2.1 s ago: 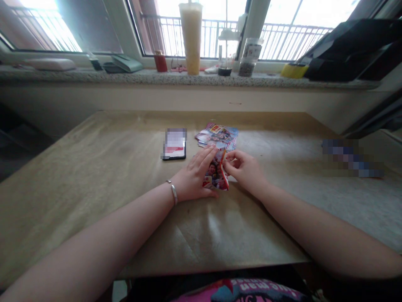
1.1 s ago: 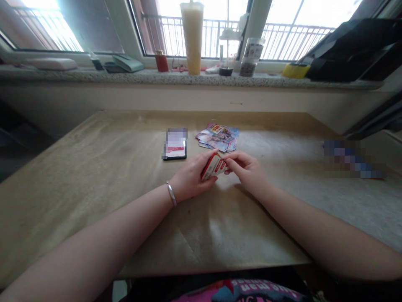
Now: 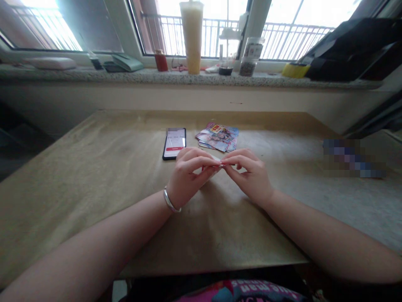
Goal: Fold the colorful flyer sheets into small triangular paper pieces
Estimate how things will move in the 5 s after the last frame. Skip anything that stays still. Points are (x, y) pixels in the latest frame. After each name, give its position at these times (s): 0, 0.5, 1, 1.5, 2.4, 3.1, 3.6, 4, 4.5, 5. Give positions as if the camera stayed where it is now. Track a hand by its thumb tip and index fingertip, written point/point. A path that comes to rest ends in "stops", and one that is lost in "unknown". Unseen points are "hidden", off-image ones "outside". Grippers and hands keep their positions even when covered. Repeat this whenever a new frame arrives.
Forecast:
folded colorful flyer sheet: (217, 164) (216, 166) (216, 168) (216, 168) (218, 177) (217, 180) stops
left hand: (218, 166)/(219, 166) (218, 167)/(217, 165) (215, 164)/(214, 163) (211, 162)/(211, 163) (210, 164)/(210, 168) (217, 168)/(214, 171) (220, 170)/(215, 173) (218, 170)/(214, 174) stops
right hand: (225, 165)/(220, 165) (226, 164)/(224, 166) (227, 164)/(225, 166) (229, 164)/(229, 167) (228, 165)/(229, 168) (225, 168)/(225, 170) (224, 170)/(223, 172) stops

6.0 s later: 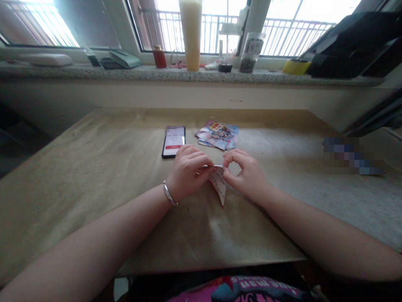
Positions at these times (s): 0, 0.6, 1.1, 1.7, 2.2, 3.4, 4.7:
folded colorful flyer sheet: (219, 182) (219, 177) (219, 166) (220, 160) (220, 162) (216, 152) (212, 171)
left hand: (215, 167)/(211, 171) (216, 166)/(210, 170) (213, 162)/(209, 166) (217, 167)/(212, 173) (217, 167)/(211, 172) (205, 159)/(210, 163) (200, 173)/(204, 175)
right hand: (226, 169)/(226, 171) (225, 168)/(225, 168) (226, 167)/(229, 162) (228, 165)/(232, 166) (227, 165)/(231, 168) (228, 158)/(231, 152) (225, 181)/(223, 184)

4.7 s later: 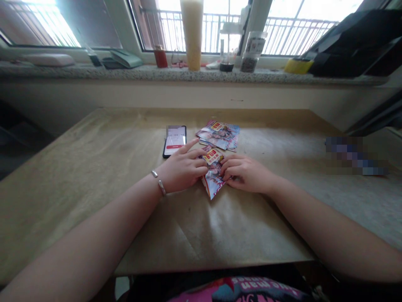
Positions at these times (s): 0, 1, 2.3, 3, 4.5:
folded colorful flyer sheet: (213, 171) (212, 165) (212, 162) (213, 156) (214, 158)
left hand: (201, 172)/(206, 174) (204, 186)/(214, 186) (209, 183)/(221, 182) (210, 185)/(222, 180) (211, 179)/(218, 165)
right hand: (227, 180)/(225, 184) (227, 170)/(223, 172) (230, 157)/(230, 159) (229, 157)/(233, 150) (226, 165)/(230, 156)

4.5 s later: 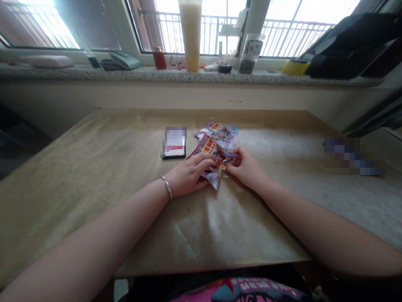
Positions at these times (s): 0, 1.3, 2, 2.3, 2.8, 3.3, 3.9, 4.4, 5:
folded colorful flyer sheet: (214, 159) (213, 169) (210, 169) (211, 170) (212, 165) (213, 165) (217, 162) (216, 163) (219, 151)
left hand: (211, 180)/(217, 166) (214, 180)/(214, 144) (215, 182)/(215, 145) (214, 187)/(215, 143) (212, 176)/(216, 141) (215, 173)/(218, 147) (215, 166)/(215, 157) (212, 164)/(213, 162) (216, 169)/(216, 160)
right hand: (225, 166)/(229, 157) (222, 168)/(222, 167) (219, 171)/(220, 171) (221, 167)/(221, 167) (218, 170)/(219, 161) (220, 167)/(219, 162) (225, 165)/(223, 162) (227, 165)/(222, 164) (230, 162)/(227, 162)

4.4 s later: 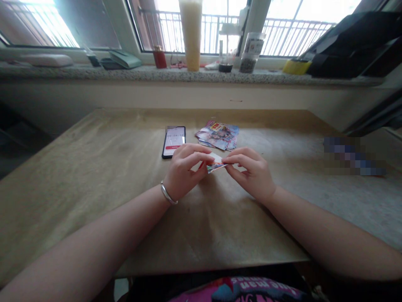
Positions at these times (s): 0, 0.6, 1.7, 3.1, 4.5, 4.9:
folded colorful flyer sheet: (216, 163) (219, 151) (218, 154) (217, 154) (220, 155) (223, 156)
left hand: (212, 164)/(213, 162) (216, 169)/(216, 159) (217, 169)/(216, 167) (212, 166)/(208, 168) (215, 168)/(211, 170) (214, 167)/(215, 169)

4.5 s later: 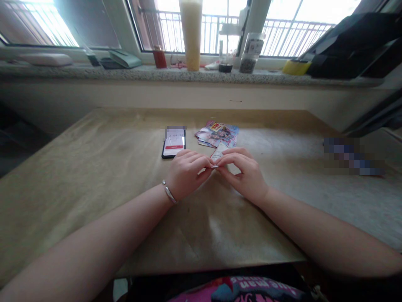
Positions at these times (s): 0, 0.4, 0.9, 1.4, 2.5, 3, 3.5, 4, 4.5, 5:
left hand: (215, 168)/(211, 170) (213, 167)/(214, 169) (212, 166)/(212, 169) (214, 167)/(215, 168) (214, 168)/(213, 171) (213, 166)/(209, 170) (210, 164)/(208, 168) (210, 165)/(208, 168) (201, 157)/(205, 158) (198, 156)/(204, 159)
right hand: (220, 168)/(218, 168) (219, 166)/(217, 169) (219, 167)/(218, 170) (220, 168)/(219, 170) (222, 166)/(221, 169) (227, 164)/(225, 167) stops

